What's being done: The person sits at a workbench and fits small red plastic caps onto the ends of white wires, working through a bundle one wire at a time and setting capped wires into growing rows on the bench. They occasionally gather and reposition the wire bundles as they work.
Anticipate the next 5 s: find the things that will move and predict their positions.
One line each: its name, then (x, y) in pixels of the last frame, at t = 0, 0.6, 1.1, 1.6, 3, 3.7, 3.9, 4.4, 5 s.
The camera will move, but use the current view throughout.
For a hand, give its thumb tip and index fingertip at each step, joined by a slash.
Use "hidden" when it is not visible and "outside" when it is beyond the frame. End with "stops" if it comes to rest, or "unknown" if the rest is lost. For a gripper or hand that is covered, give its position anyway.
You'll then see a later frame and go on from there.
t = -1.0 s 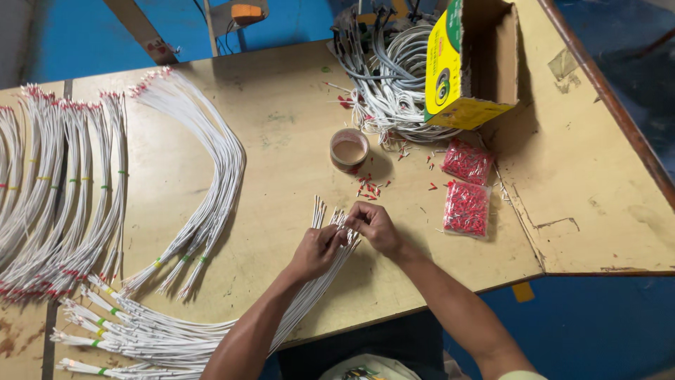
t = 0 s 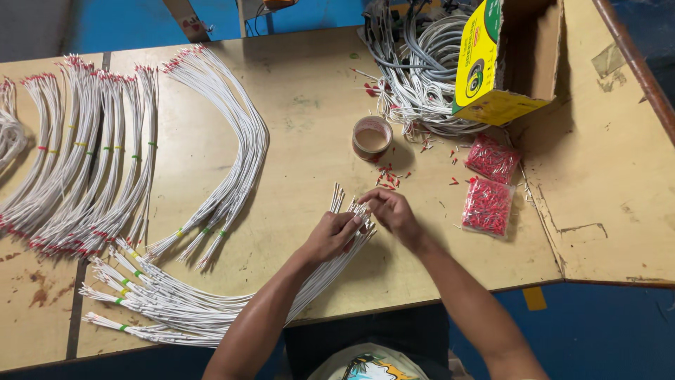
bundle of uncapped white wires: (314, 287) (318, 282) (318, 283) (320, 283) (316, 284) (315, 281) (314, 280) (308, 286) (301, 265)
left hand: (361, 217)/(363, 234) (363, 220)/(363, 234) (362, 224)/(361, 237) (363, 223)/(362, 240) (360, 229)/(366, 236) (361, 225)/(368, 225) (361, 224)/(367, 224) (370, 246)/(380, 248) (353, 202)/(359, 206)
right hand: (371, 203)/(364, 204) (365, 213)/(363, 214) (368, 212)/(369, 219) (414, 185)/(410, 192) (435, 170)/(425, 185) (519, 106)/(507, 134) (535, 15)/(524, 29) (409, 177)/(409, 164) (391, 187)/(396, 185)

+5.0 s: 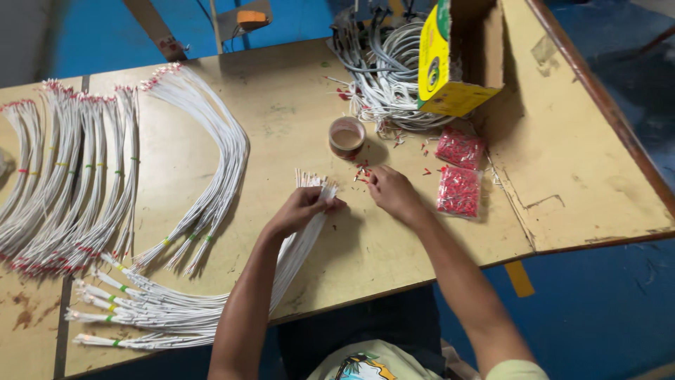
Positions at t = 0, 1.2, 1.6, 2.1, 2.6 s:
small red plastic cap: (368, 176) (357, 190) stops
right hand: (370, 184)/(375, 180) (364, 187)/(363, 183) (362, 190)/(361, 187) stops

